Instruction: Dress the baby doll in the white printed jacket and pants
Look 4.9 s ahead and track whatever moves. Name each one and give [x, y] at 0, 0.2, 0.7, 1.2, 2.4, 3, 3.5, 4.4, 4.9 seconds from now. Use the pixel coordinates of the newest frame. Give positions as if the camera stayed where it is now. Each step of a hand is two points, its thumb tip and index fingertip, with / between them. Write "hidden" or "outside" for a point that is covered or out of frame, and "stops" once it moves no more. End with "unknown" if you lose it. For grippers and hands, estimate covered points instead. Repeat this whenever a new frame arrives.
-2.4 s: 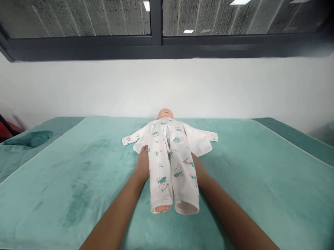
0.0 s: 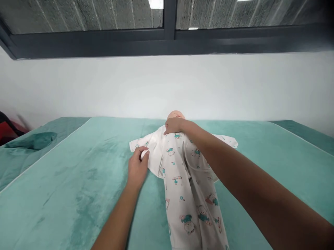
white printed baby jacket: [177, 144] [177, 145] [177, 146] [181, 143] [184, 147] stops
left hand: [147, 153]/[148, 151] [148, 154]/[149, 152] [161, 163]/[168, 159] [178, 161]/[187, 160] [179, 119]/[181, 122] [181, 120]/[181, 119] [182, 119]/[180, 119] [180, 123]/[179, 118] [178, 126]/[180, 119]
right hand: [165, 134]/[169, 131] [164, 130]/[167, 129] [165, 133]/[156, 133] [187, 125]/[181, 126] [185, 120]/[185, 124] [183, 121]/[182, 123] [182, 123]/[180, 126] stops

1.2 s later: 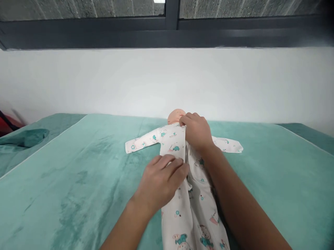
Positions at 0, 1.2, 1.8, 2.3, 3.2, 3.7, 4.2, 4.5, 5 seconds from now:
left hand: [176, 169]/[186, 169] [178, 120]/[181, 123] [181, 121]/[181, 120] [182, 119]/[180, 120] [180, 124]/[179, 118] [177, 127]/[180, 120] [173, 126]/[179, 123] [173, 127]/[179, 126] [172, 127]/[179, 122]
right hand: [187, 127]/[181, 128] [186, 121]/[186, 125] [184, 122]/[182, 124] [182, 125]/[179, 128] [180, 126]/[182, 124] [183, 127]/[181, 126] [186, 126]/[181, 125] stops

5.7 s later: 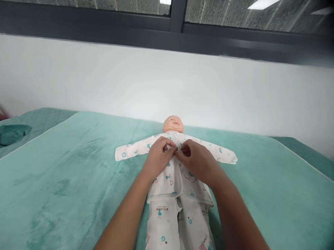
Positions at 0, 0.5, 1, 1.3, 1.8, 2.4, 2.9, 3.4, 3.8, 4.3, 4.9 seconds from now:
left hand: [173, 148]/[175, 148] [178, 147]/[178, 148] [179, 145]/[179, 146] [179, 146]/[179, 147] [181, 147]/[177, 144] [179, 149]/[177, 145] [177, 146]/[177, 147] [173, 146]/[176, 148] [173, 147]/[176, 150] [173, 146]/[175, 146] [170, 147]/[177, 143]
right hand: [178, 152]/[185, 156] [186, 146]/[184, 148] [184, 149]/[182, 151] [182, 150]/[180, 151] [180, 154]/[183, 151] [178, 154]/[181, 146] [179, 153]/[181, 146] [181, 151]/[180, 146] [181, 149]/[180, 147] [180, 149]/[181, 146] [176, 156]/[183, 163]

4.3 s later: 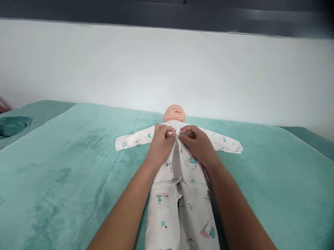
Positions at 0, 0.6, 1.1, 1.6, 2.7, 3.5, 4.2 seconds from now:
left hand: [173, 134]/[176, 134] [170, 135]/[178, 131] [171, 135]/[181, 129] [171, 135]/[179, 127] [181, 154]/[179, 158] [181, 152]/[179, 158] [184, 150]/[178, 154]
right hand: [180, 137]/[182, 134] [177, 143]/[184, 151] [179, 154]/[185, 160] [184, 159]/[186, 162] [186, 154]/[187, 155] [186, 160]/[185, 153] [185, 159]/[183, 154]

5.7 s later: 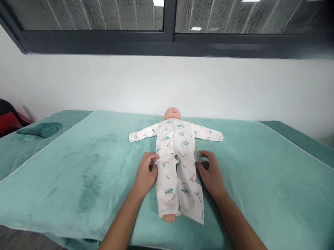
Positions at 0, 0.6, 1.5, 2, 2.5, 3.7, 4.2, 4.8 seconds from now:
left hand: [156, 166]/[160, 161] [150, 167]/[153, 167] [128, 136]/[131, 130] [126, 143]/[131, 134] [146, 170]/[152, 156] [157, 222]/[163, 203] [149, 217]/[153, 200] [163, 141]/[160, 136]
right hand: [197, 163]/[197, 157] [195, 168]/[197, 171] [217, 134]/[218, 131] [209, 144]/[212, 137] [198, 173]/[195, 166] [186, 228]/[177, 217] [197, 242]/[192, 241] [192, 136]/[191, 137]

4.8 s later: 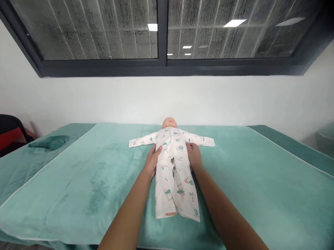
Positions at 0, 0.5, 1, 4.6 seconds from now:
white printed baby pants: [175, 187] [179, 178] [179, 179] [177, 171]
left hand: [162, 146]/[160, 143] [165, 141]/[162, 137] [163, 153]/[160, 147] [165, 130]/[167, 127]
right hand: [187, 141]/[187, 143] [186, 141]/[186, 133] [188, 151]/[188, 143] unknown

